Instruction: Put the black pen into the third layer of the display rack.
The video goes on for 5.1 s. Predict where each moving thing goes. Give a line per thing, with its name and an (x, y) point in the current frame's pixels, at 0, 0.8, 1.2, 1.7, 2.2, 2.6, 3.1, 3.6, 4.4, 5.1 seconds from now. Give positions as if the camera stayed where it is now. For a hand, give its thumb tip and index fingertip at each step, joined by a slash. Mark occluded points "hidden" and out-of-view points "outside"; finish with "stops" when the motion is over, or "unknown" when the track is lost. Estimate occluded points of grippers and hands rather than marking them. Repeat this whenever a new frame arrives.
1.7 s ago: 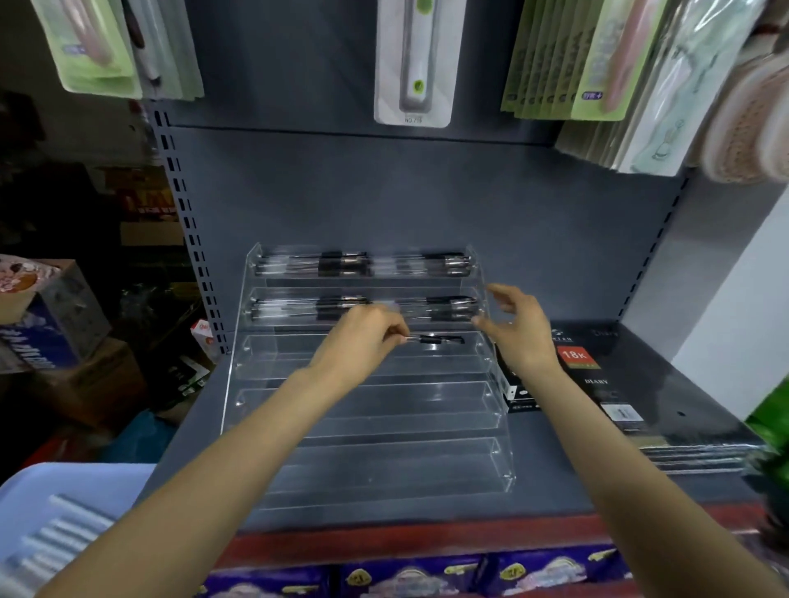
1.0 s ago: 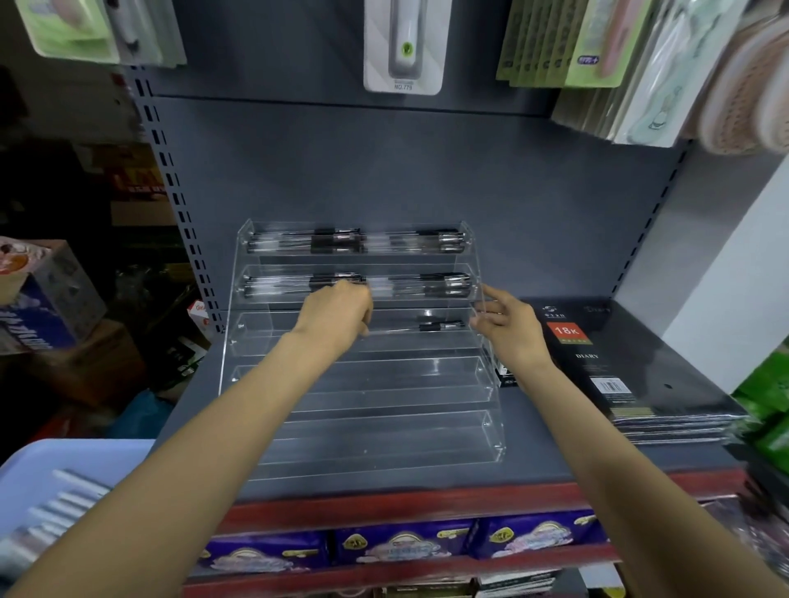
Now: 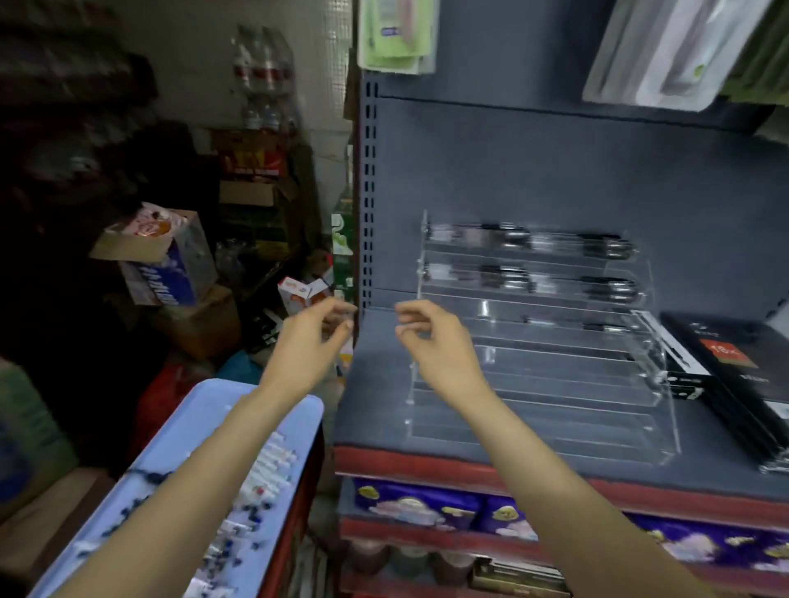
black gel pen: hidden (198, 485) (213, 475) (236, 445) (247, 456) (229, 405) (369, 329) (562, 303) (591, 325) (591, 325)
black gel pen: hidden hidden hidden (211, 490) (212, 477) (212, 399) (367, 301) (541, 293) (552, 302) (560, 291)
left hand: (349, 320)/(355, 309) (157, 486)/(172, 469) (173, 473)/(182, 460) (197, 483)/(189, 474) (196, 452)/(192, 451) (188, 366)/(188, 372) (370, 303)/(362, 318) (552, 306)/(542, 317) (553, 315)/(543, 315) (568, 296)/(536, 308)
right hand: (402, 329)/(392, 309) (220, 487)/(222, 479) (233, 476)/(226, 481) (243, 462)/(242, 465) (258, 480)/(250, 485) (229, 418)/(232, 415) (389, 294)/(394, 277) (613, 297)/(611, 294) (633, 318)/(645, 288) (638, 297)/(647, 268)

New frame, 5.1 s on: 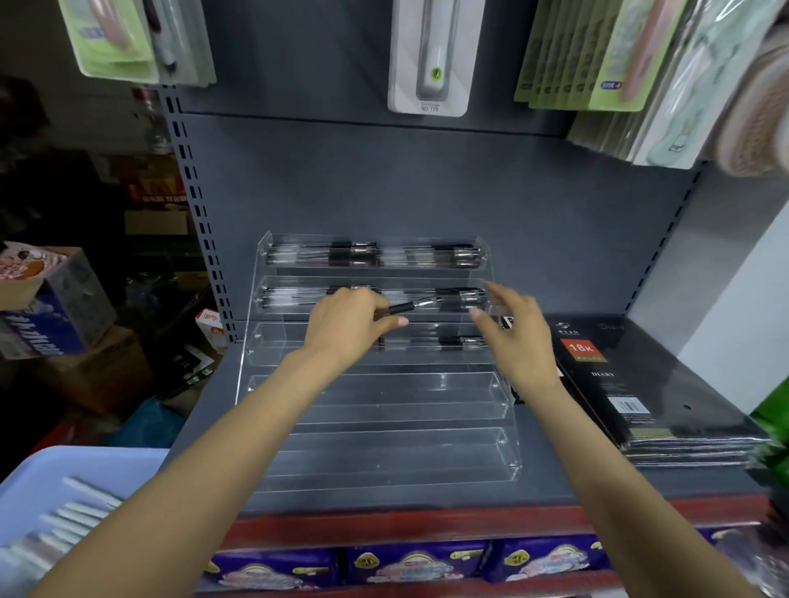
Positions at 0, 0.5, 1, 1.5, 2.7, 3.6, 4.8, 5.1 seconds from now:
black gel pen: (399, 308) (429, 326) (437, 341) (440, 342) hidden hidden hidden hidden
black gel pen: hidden hidden hidden hidden hidden outside (248, 342) (320, 319)
black gel pen: hidden hidden hidden hidden hidden outside (177, 318) (251, 312)
left hand: (407, 313)/(377, 329) (387, 324)/(395, 321) (400, 342)/(400, 336) (397, 335)/(394, 337) outside outside (164, 319)/(193, 293) (245, 322)/(251, 307)
right hand: (473, 308)/(483, 277) (482, 318)/(480, 308) (490, 332)/(493, 308) (491, 330)/(498, 305) outside outside (280, 320)/(290, 308) (350, 306)/(364, 300)

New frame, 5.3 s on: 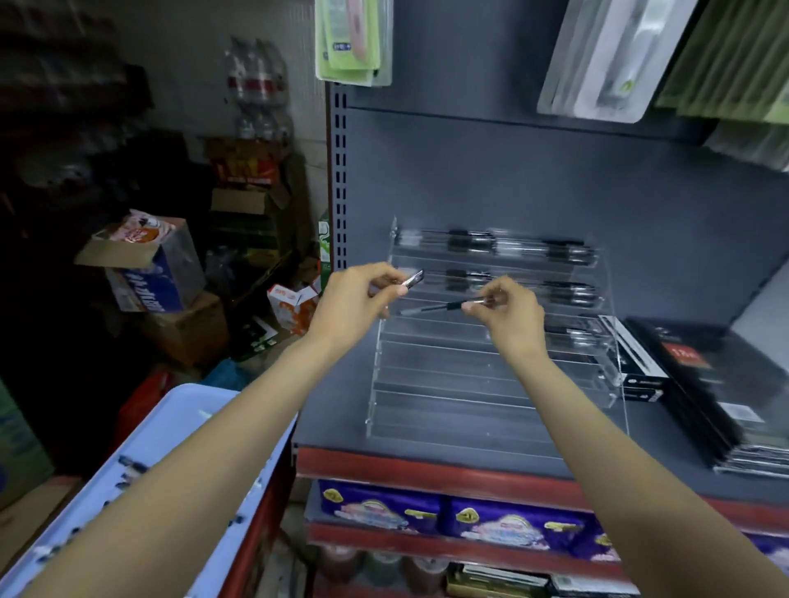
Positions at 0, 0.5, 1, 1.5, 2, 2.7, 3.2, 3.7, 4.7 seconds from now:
black gel pen: (408, 282) (407, 287) (432, 298) (439, 316) (436, 318) hidden hidden hidden hidden
black gel pen: hidden hidden hidden hidden hidden hidden hidden (158, 498) (231, 361)
black gel pen: hidden hidden hidden hidden hidden hidden hidden (141, 503) (197, 356)
left hand: (404, 286)/(413, 278) (400, 288)/(406, 281) (422, 294)/(434, 287) (391, 301)/(381, 283) (390, 307)/(383, 291) (176, 408)/(185, 402) (123, 495)/(139, 480) (128, 497)/(135, 485) (196, 338)/(190, 353)
right hand: (463, 305)/(475, 300) (475, 312)/(471, 309) (467, 297)/(461, 290) (477, 312)/(477, 311) (475, 319)/(471, 312) (232, 400)/(224, 391) (167, 501)/(174, 494) (163, 508)/(175, 498) (221, 362)/(234, 360)

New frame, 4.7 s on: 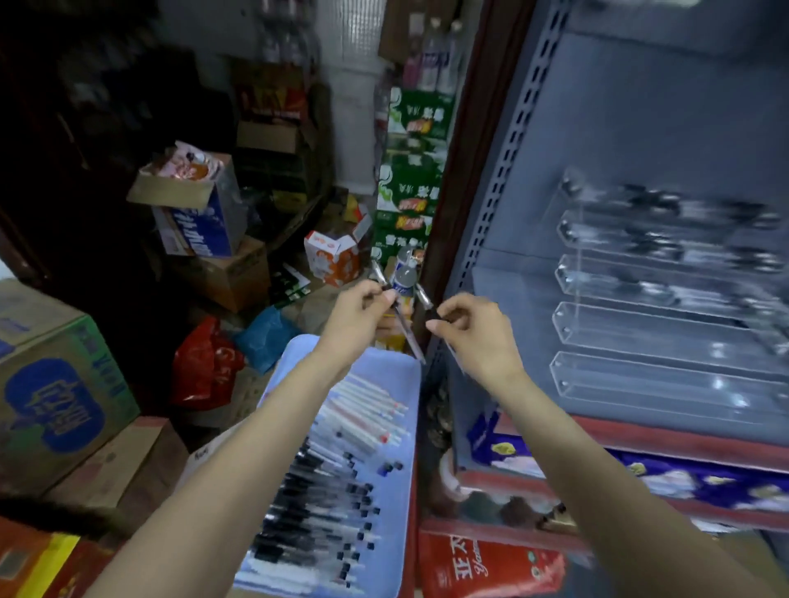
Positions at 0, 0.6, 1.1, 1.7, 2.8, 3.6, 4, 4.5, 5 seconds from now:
black gel pen: (436, 318) (669, 252) (639, 269) (619, 283) hidden hidden hidden hidden hidden
black gel pen: (398, 312) (601, 246) (603, 247) (602, 257) (630, 283) hidden hidden hidden hidden
left hand: (394, 292)/(393, 308) (588, 253)/(600, 247) (594, 249)/(603, 241) (587, 261)/(603, 248) (582, 270)/(565, 256) (531, 274)/(531, 263) (320, 369)/(327, 362) (270, 427)/(284, 414) (270, 434)/(278, 429)
right hand: (427, 318)/(438, 317) (698, 240)/(708, 227) (659, 266)/(654, 261) (642, 286)/(639, 285) (672, 281)/(657, 280) (596, 273)/(578, 267) (385, 368)/(367, 366) (326, 437)/(324, 428) (326, 443)/(325, 433)

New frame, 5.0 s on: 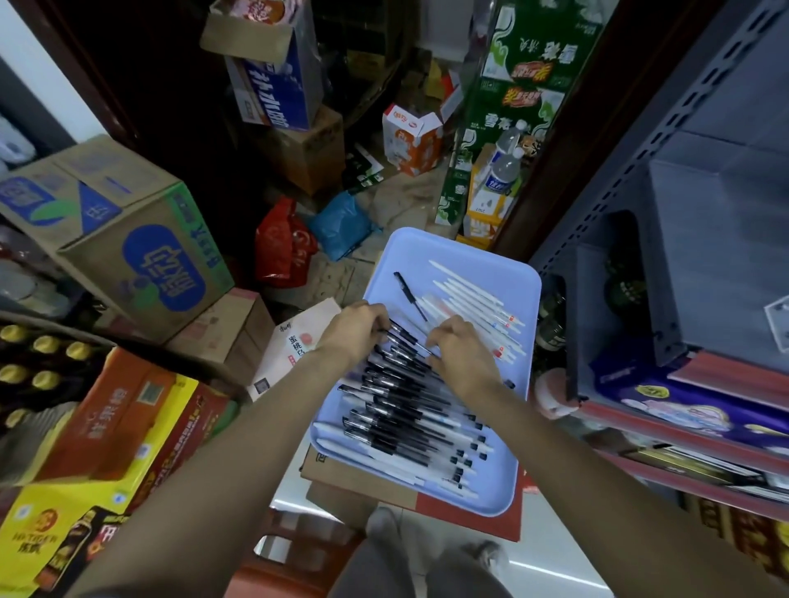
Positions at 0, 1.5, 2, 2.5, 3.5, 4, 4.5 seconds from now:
black gel pen: (417, 344) outside outside outside hidden hidden hidden
black gel pen: (397, 342) outside outside outside outside hidden hidden
left hand: (374, 333)/(382, 329) outside outside outside outside outside (420, 309)/(424, 299)
right hand: (434, 351)/(431, 340) outside outside outside outside outside (509, 318)/(490, 306)

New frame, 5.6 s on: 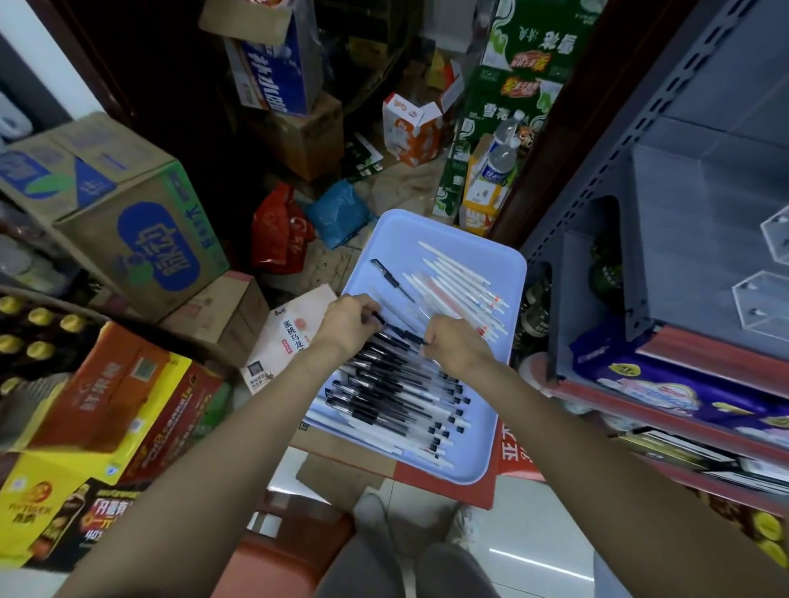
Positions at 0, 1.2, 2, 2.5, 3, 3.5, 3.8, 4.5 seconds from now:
black gel pen: (413, 338) outside outside outside outside hidden hidden hidden
black gel pen: (390, 327) outside outside outside outside outside stops
left hand: (375, 321)/(377, 310) outside outside outside outside outside outside outside
right hand: (428, 345)/(441, 354) outside outside outside outside outside outside outside

